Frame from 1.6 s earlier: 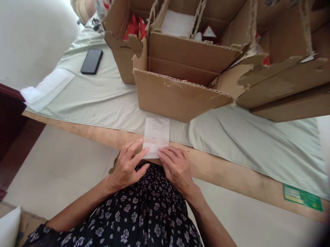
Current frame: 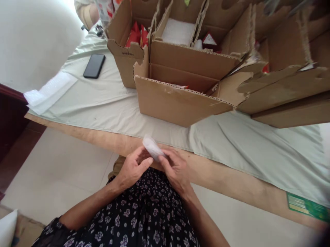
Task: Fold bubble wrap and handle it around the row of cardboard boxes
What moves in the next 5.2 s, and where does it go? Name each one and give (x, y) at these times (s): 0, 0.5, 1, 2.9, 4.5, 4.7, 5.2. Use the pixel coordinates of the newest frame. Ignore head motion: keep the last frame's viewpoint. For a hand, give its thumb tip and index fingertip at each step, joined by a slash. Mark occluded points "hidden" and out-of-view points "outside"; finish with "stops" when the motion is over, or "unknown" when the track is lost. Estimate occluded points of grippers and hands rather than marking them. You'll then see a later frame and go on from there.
small bubble wrap sheet: (154, 149) (163, 165) (244, 80) (101, 59) (101, 59) (101, 59) hidden
cardboard box with red snack packets: (180, 99) (180, 99) (180, 99) (222, 71) (85, 66) (84, 66) (95, 46)
left hand: (151, 158)/(153, 148) (160, 166)/(168, 161) (148, 150)/(153, 145) (162, 116)/(138, 67) (55, 68)/(78, 68) (98, 101)/(89, 89) (104, 75)/(97, 64)
right hand: (160, 155)/(156, 152) (169, 167)/(165, 159) (261, 59)/(247, 64) (224, 128)/(221, 126) (118, 116)/(115, 95) (125, 116)/(121, 99) (127, 115)/(121, 106)

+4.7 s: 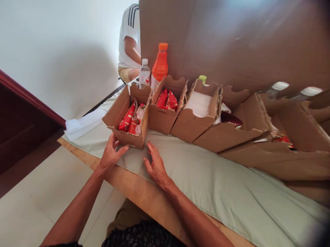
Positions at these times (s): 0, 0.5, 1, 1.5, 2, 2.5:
cardboard box with red snack packets: (129, 120) (139, 105) (140, 102) stops
white wrapping sheet: (85, 124) (85, 124) (85, 124) (92, 121) (106, 129) (114, 146)
left hand: (129, 145)/(122, 131) (136, 122)/(132, 112) (131, 135)/(128, 124) (99, 123)/(95, 120) (109, 135)/(106, 128) (147, 160)/(146, 147)
right hand: (145, 159)/(145, 143) (148, 160)/(144, 149) (147, 158)/(142, 152) (147, 158)/(141, 154) (146, 158)/(140, 154) (132, 202)/(129, 194)

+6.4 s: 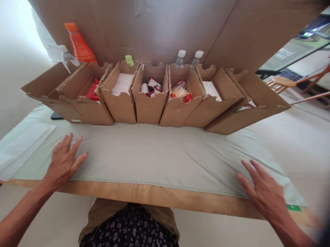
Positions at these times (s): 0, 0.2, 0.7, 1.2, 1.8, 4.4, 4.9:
left hand: (83, 153)/(82, 137) (106, 165)/(110, 151) (102, 170)/(106, 153) (147, 172)/(151, 156) (137, 183)/(143, 166) (148, 184)/(155, 178) (148, 185)/(156, 179)
right hand: (239, 173)/(239, 161) (220, 174)/(220, 160) (234, 188)/(234, 173) (191, 166)/(193, 150) (212, 191)/(208, 177) unknown

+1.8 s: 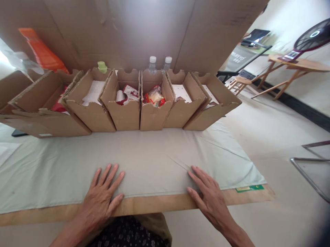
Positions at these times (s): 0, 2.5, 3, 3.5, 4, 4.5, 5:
long bubble wrap strip: hidden hidden (209, 94) (219, 98) (160, 165) (142, 170) (154, 179)
left hand: (120, 192)/(124, 173) (130, 191)/(138, 183) (131, 192)/(138, 184) (131, 192)/(138, 184) (133, 194)/(127, 169) (112, 169)/(105, 147) (118, 170)/(118, 172)

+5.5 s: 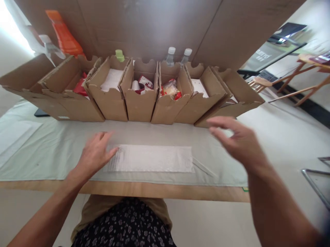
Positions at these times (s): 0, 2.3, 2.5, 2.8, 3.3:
folded bubble wrap piece: hidden hidden hidden (193, 69) (212, 106)
left hand: (115, 145)/(113, 132) (137, 166)/(144, 156) unknown

